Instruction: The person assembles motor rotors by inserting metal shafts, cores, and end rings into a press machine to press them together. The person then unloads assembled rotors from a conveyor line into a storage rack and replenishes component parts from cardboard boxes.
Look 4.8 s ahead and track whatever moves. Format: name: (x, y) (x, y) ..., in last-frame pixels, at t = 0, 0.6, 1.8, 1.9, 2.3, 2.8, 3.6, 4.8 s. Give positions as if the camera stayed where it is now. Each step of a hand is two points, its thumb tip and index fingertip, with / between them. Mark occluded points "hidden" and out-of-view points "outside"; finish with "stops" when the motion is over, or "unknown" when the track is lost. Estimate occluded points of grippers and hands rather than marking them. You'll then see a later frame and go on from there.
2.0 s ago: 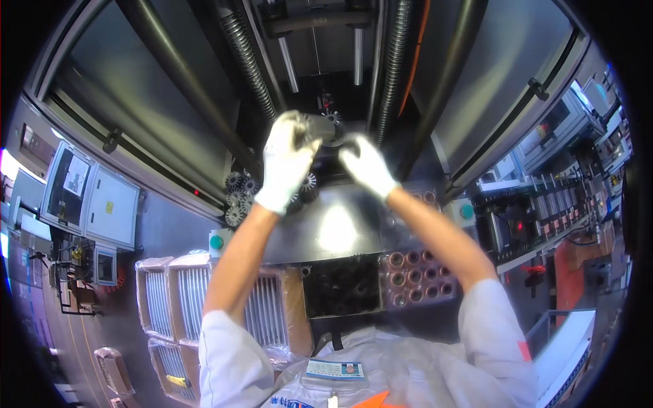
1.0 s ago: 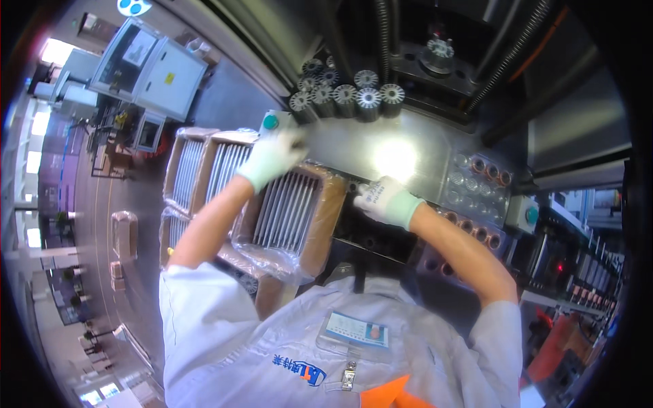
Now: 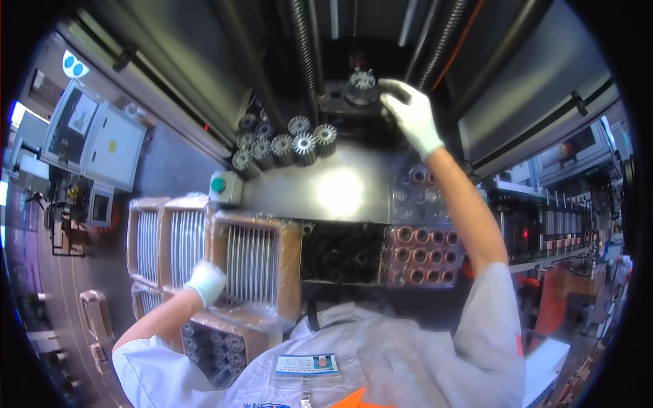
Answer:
black plastic end ring: (386, 94) (361, 69) (366, 79) (366, 79) (366, 79) (366, 79) hidden hidden
steel shaft: hidden (216, 239) outside (354, 5) (354, 5) (354, 5) hidden hidden
copper commutator: (418, 176) (418, 176) (418, 176) (418, 176) (418, 176) (413, 176) (243, 375) (221, 393)
left hand: (213, 289)/(215, 282) (218, 263)/(218, 258) outside/(373, 12) (378, 26)/(348, 21) (410, 185)/(409, 177) (412, 179)/(407, 175) (252, 377)/(245, 371) (216, 392)/(218, 386)
right hand: (384, 99)/(378, 87) (374, 73)/(367, 56) (486, 234)/(488, 223) (498, 216)/(498, 204) (481, 217)/(477, 202) (437, 223)/(438, 208) (260, 358)/(239, 358) (235, 244)/(235, 221)

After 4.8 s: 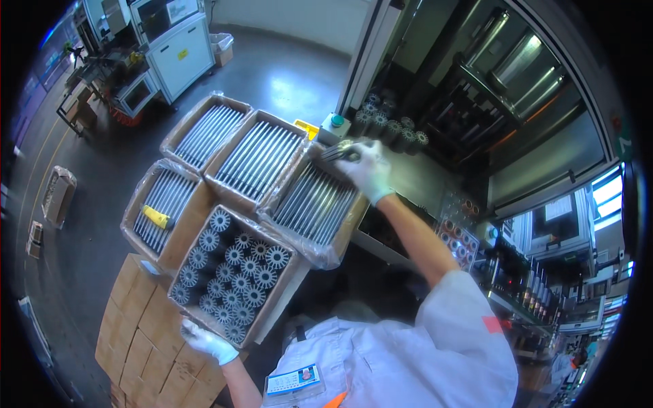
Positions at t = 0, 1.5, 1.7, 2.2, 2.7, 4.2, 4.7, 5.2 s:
copper commutator: (188, 324) (178, 329) (178, 301) (370, 234) (404, 205) (433, 132) (439, 134) (446, 137)
slotted steel rotor core: (339, 154) (356, 135) (356, 135) hidden hidden hidden hidden hidden
slotted steel rotor core: hidden (226, 239) (342, 170) (383, 143) (398, 151) stops
assembled rotor: hidden hidden hidden hidden (444, 135) (531, 286) (526, 279) hidden
left hand: (182, 320)/(184, 316) (172, 326)/(170, 321) (177, 298)/(172, 288) (362, 240)/(358, 236) (398, 212)/(396, 209) (427, 134)/(428, 132) (416, 144)/(423, 131) (427, 139)/(431, 125)
right hand: (338, 165)/(347, 149) (239, 259)/(230, 234) (340, 186)/(343, 169) (381, 148)/(384, 139) (438, 147)/(454, 142) (522, 281)/(530, 285) (518, 277)/(529, 277) (435, 206)/(435, 197)

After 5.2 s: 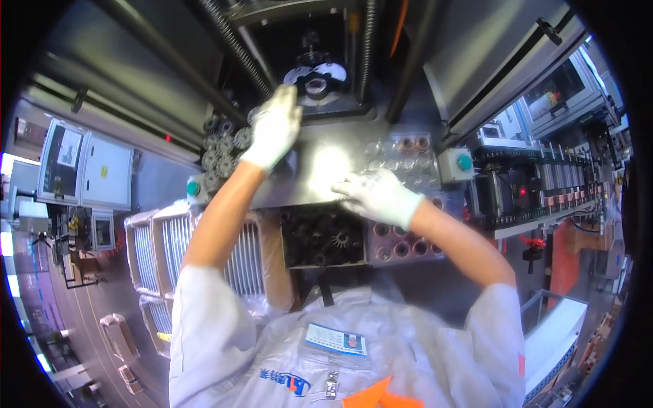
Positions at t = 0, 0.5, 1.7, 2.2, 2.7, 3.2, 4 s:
black plastic end ring: hidden (341, 193) (318, 49) hidden hidden hidden hidden
slotted steel rotor core: hidden hidden (265, 140) (292, 53) (315, 61) stops
black plastic end ring: hidden hidden hidden hidden hidden (328, 192) (337, 82)
left hand: (295, 110)/(288, 89) (235, 191)/(228, 171) (263, 160)/(246, 151) (290, 64)/(276, 56) (319, 71)/(315, 58) (223, 229)/(220, 224) (219, 273)/(219, 267)
right hand: (346, 202)/(340, 187) (343, 200)/(340, 195) (325, 51)/(315, 42) (324, 85)/(324, 73) (334, 215)/(324, 212) (344, 195)/(326, 191) (338, 89)/(329, 75)

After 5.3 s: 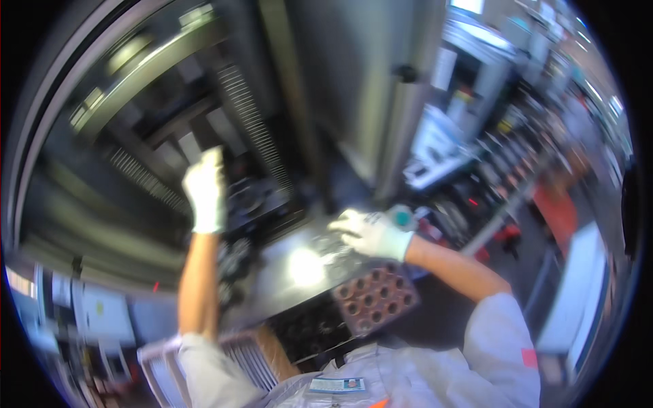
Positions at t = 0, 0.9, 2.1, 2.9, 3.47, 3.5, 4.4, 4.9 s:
steel shaft: (194, 151) (211, 159) (211, 159) hidden hidden hidden hidden hidden
copper commutator: (346, 226) (346, 226) (339, 228) (349, 231) (468, 252) (472, 248) (515, 204) (529, 211)
red air gun with coiled hose: hidden hidden (503, 231) (503, 231) (552, 210) (551, 209) (559, 162) (566, 167)
left hand: (213, 161)/(219, 156) (300, 309)/(294, 292) (342, 231)/(338, 225) (347, 232)/(338, 229) (464, 260)/(458, 255) (469, 257)/(463, 252) (515, 208)/(506, 208) (530, 214)/(521, 219)
right hand: (344, 238)/(333, 227) (407, 217)/(400, 213) (475, 285)/(470, 279) (515, 234)/(520, 218) (553, 208)/(548, 206) (552, 207)/(548, 205) (558, 164)/(559, 167) (565, 168)/(565, 171)

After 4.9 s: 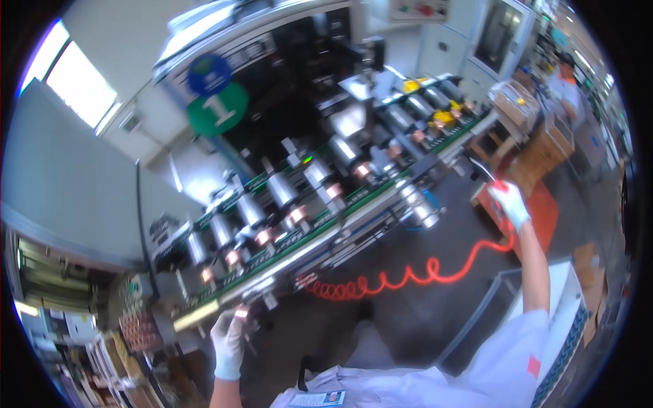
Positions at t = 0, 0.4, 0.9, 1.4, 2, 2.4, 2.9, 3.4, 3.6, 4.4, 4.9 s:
copper commutator: (242, 312) (200, 380) (178, 392) (130, 366) (114, 352) (107, 331) (99, 264) (104, 258) (104, 261) (105, 261) hidden
red air gun with coiled hose: (497, 186) (423, 289) (257, 305) hidden hidden hidden hidden hidden hidden hidden hidden
assembled rotor: hidden hidden hidden (94, 261) (94, 261) (86, 255) (120, 300) (224, 235) (222, 233) hidden hidden
left hand: (237, 318)/(244, 314) (201, 381)/(208, 376) (181, 394)/(185, 387) (134, 369)/(137, 365) (118, 356)/(121, 352) (110, 333)/(112, 330) (105, 263)/(105, 263) (109, 259)/(107, 253) (108, 260)/(105, 256) (91, 311)/(87, 305) (105, 317)/(100, 309)
right hand: (490, 190)/(492, 193) (409, 302)/(417, 299) (253, 317)/(252, 303) (124, 318)/(123, 307) (100, 264)/(100, 243) (91, 257)/(95, 242) (128, 309)/(133, 291) (227, 241)/(240, 223) (219, 242)/(243, 215) (136, 327)/(134, 322) (132, 331)/(129, 324)

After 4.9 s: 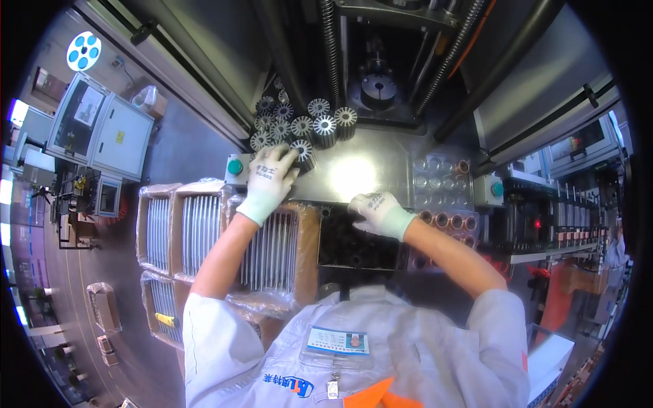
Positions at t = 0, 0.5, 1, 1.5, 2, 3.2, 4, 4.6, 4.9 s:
slotted steel rotor core: (302, 155) (303, 164) (301, 158) (317, 148) (383, 59) (385, 71) stops
black plastic end ring: (356, 211) (374, 193) (381, 129) (385, 68) hidden hidden hidden hidden hidden
black plastic end ring: hidden hidden hidden hidden hidden (346, 207) (408, 68) (387, 59) (394, 61)
steel shaft: hidden hidden hidden hidden hidden (254, 246) (253, 231) (315, 122) (378, 20)
left hand: (294, 171)/(295, 152) (301, 181)/(306, 165) (299, 177)/(289, 164) (316, 167)/(300, 154) (379, 70)/(367, 57) (264, 228)/(256, 217) (260, 244)/(261, 239) (333, 143)/(328, 133) (392, 43)/(389, 40)
right hand: (358, 225)/(355, 212) (372, 207)/(361, 193) (398, 131)/(388, 123) (393, 63)/(394, 49) (381, 135)/(381, 121) (360, 212)/(346, 202) (408, 68)/(403, 58) (403, 75)/(389, 61) (424, 103)/(416, 87)

